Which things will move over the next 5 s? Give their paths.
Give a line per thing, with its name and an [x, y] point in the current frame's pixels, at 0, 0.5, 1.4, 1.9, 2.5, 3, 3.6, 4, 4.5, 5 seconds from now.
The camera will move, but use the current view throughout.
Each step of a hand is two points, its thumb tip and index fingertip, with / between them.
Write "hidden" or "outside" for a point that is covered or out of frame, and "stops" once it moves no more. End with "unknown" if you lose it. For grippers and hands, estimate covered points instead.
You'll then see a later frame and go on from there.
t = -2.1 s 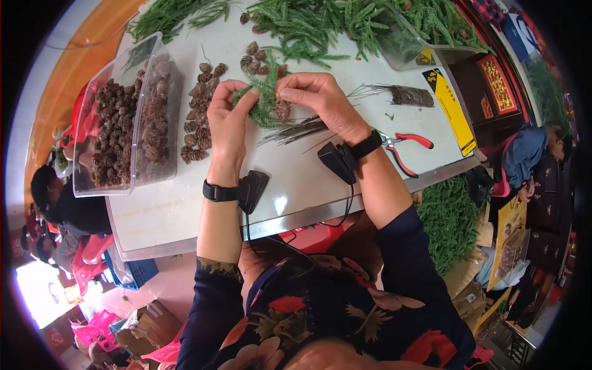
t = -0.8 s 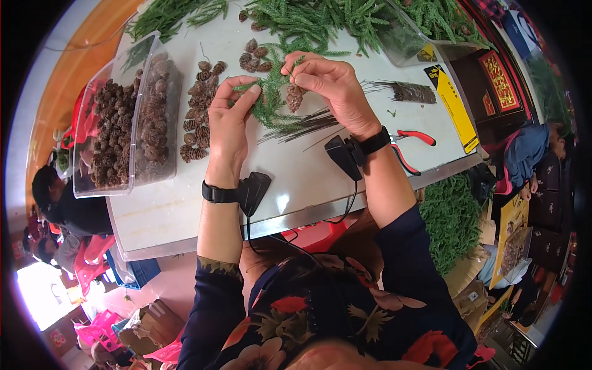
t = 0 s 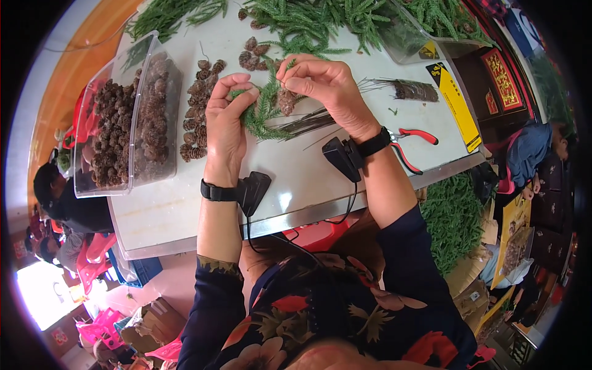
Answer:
green pine sprig with pine cone: [269, 104] [270, 97] [266, 91] [271, 85] [272, 82] [278, 84] [261, 90] [259, 88] stops
left hand: [252, 91]/[246, 78] [250, 88]/[250, 74] [250, 87]/[242, 77] [257, 89]/[254, 82] [259, 92]/[255, 83] [267, 97]/[261, 86] [248, 92]/[254, 82] [240, 89]/[248, 80] stops
right hand: [290, 84]/[287, 90] [295, 76]/[290, 80] [283, 88]/[283, 86] [288, 84]/[293, 84] [288, 90]/[294, 90] [290, 87]/[295, 87] [277, 99]/[274, 81] [276, 102]/[269, 78] stops

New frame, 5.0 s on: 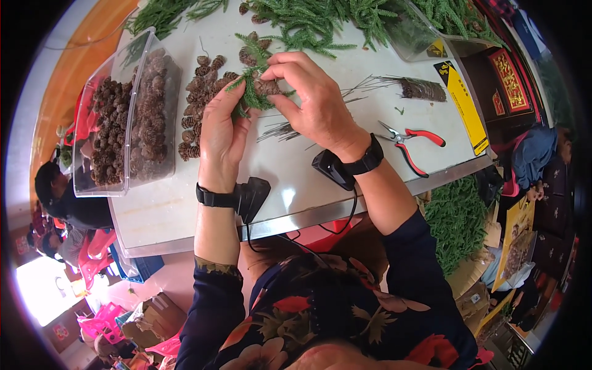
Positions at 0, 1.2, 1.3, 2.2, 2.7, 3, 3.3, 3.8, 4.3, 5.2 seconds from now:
green pine sprig with pine cone: [256, 85] [254, 82] [254, 81] [280, 83] [319, 143] [326, 201] [332, 202] [328, 209] [310, 235] [296, 250]
red-handled pliers: [405, 142] [405, 142] [405, 142] [405, 142] [405, 142] [405, 142] [405, 142] [405, 142] [401, 133] [436, 250]
left hand: [238, 83]/[249, 75] [243, 85]/[248, 84] [244, 85]/[248, 83] [270, 92]/[266, 86] [313, 161]/[313, 149] [325, 185]/[327, 181] [332, 186]/[336, 187] [322, 195]/[326, 190] [304, 221]/[308, 218] [293, 242]/[295, 239]
right hand: [277, 95]/[271, 74] [268, 103]/[261, 83] [268, 104]/[261, 83] [291, 91]/[293, 58] [320, 144]/[321, 133] [334, 177]/[332, 168] [345, 173]/[340, 167] [378, 166]/[385, 137] [399, 159]/[410, 119] [416, 264]/[431, 245]

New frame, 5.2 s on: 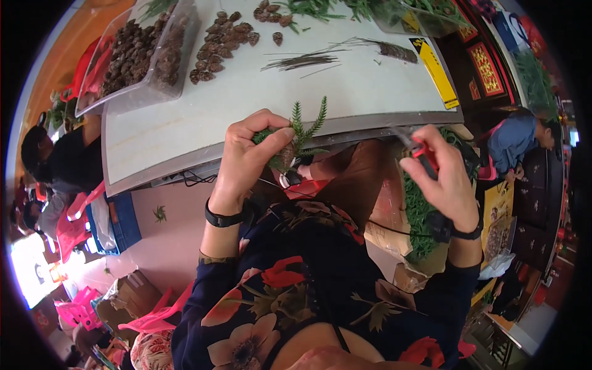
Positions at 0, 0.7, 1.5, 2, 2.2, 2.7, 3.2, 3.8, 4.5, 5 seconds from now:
green pine sprig with pine cone: [290, 143] [300, 165] [303, 182] [307, 176] [309, 164] [305, 135] [300, 140] [305, 171] [302, 132] [301, 137]
red-handled pliers: [418, 153] [348, 139] [345, 139] [349, 137] [348, 134] [350, 126] [344, 126] [346, 137] [341, 131] [342, 130]
left hand: [289, 133]/[291, 133] [296, 143]/[304, 141] [304, 153]/[309, 169] [309, 150]/[318, 153] [308, 142]/[313, 144] [303, 125]/[301, 124] [295, 121]/[300, 121] [307, 142]/[317, 140] [302, 123]/[300, 120] [298, 127]/[297, 126]
right hand: [402, 161]/[412, 145] [348, 152]/[346, 127] [343, 154]/[326, 136] [346, 146]/[334, 133] [351, 144]/[339, 130] [356, 136]/[356, 120] [353, 135]/[351, 117] [344, 148]/[335, 129] [341, 143]/[344, 133] [344, 140]/[348, 123]

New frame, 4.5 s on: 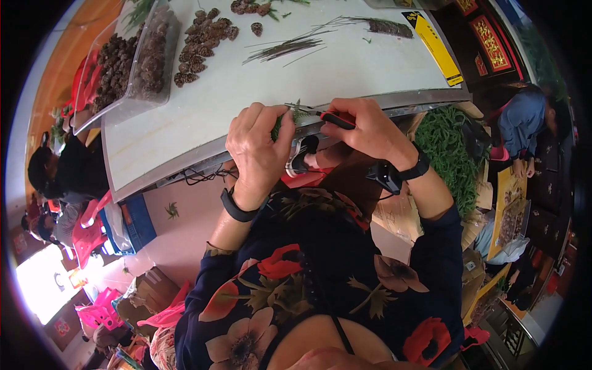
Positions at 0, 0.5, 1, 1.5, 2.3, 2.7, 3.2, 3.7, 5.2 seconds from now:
green pine sprig with pine cone: [285, 124] [285, 128] [289, 157] [281, 129] [285, 146] [287, 162] [288, 147] stops
red-handled pliers: [329, 117] [329, 117] [332, 121] [324, 120] [330, 121] [332, 124] [328, 125] [328, 130] [332, 125]
left hand: [284, 114]/[281, 111] [280, 119]/[280, 117] [285, 129]/[293, 123] [286, 116]/[281, 115] [281, 122]/[286, 120] [284, 131]/[294, 125] [282, 122]/[287, 121] stops
right hand: [330, 131]/[333, 119] [333, 127]/[335, 109] [330, 131]/[327, 112] [323, 139]/[330, 132] [329, 133]/[331, 116] [329, 137]/[328, 121] [329, 145]/[328, 132] [328, 148]/[324, 136] [329, 145]/[332, 129]

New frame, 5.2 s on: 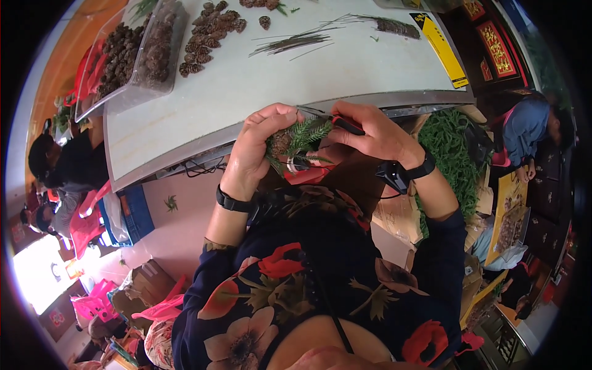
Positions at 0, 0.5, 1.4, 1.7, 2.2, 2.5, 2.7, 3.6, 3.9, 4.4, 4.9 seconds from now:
green pine sprig with pine cone: [293, 142] [298, 136] [292, 121] [294, 124] [296, 129] [301, 131] [297, 123] [299, 126] [295, 125] [291, 127] [290, 132]
red-handled pliers: [337, 120] [338, 115] [333, 118] [333, 118] [331, 108] [336, 108] [343, 107] [341, 118] [342, 118] [337, 125] [335, 130]
left hand: [288, 115]/[294, 115] [294, 116]/[301, 115] [290, 111]/[290, 107] [291, 113]/[291, 108] [290, 112]/[297, 109] [296, 112]/[303, 109] [296, 115]/[300, 112] [300, 116]/[301, 115] [296, 112]/[296, 109] [296, 119]/[274, 94] [295, 124]/[272, 95]
right hand: [333, 140]/[336, 125] [333, 133]/[338, 121] [333, 132]/[339, 121] [333, 133]/[337, 122] [346, 116]/[347, 103] [361, 102]/[359, 87] [356, 116]/[357, 97] [345, 134]/[348, 113] [345, 134]/[349, 112] [339, 149]/[339, 133] [338, 157]/[333, 141]

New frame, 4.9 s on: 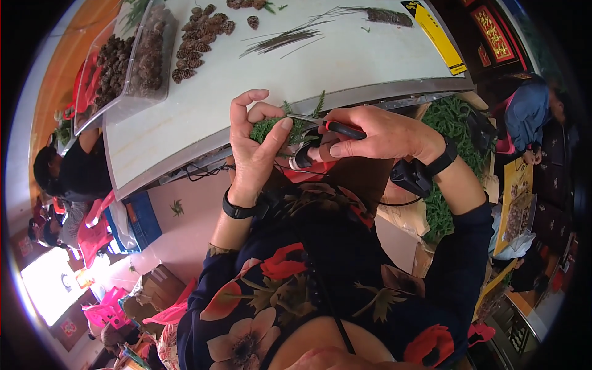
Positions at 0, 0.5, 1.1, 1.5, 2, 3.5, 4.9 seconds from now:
green pine sprig with pine cone: [285, 130] [287, 131] [287, 130] [289, 139] [290, 144] [291, 133] [281, 129]
red-handled pliers: [331, 126] [333, 127] [331, 125] [333, 126] [334, 128] [327, 125] [362, 56]
left hand: [289, 122]/[264, 95] [290, 124]/[264, 95] [286, 124]/[263, 96] [277, 124]/[267, 95] [272, 123]/[277, 97] [280, 126]/[287, 108] [266, 124]/[269, 116]
right hand: [335, 153]/[329, 137] [338, 149]/[334, 136] [335, 147]/[338, 131] [336, 151]/[331, 127] [337, 151]/[333, 133] [324, 142]/[328, 130] [349, 73]/[363, 57]

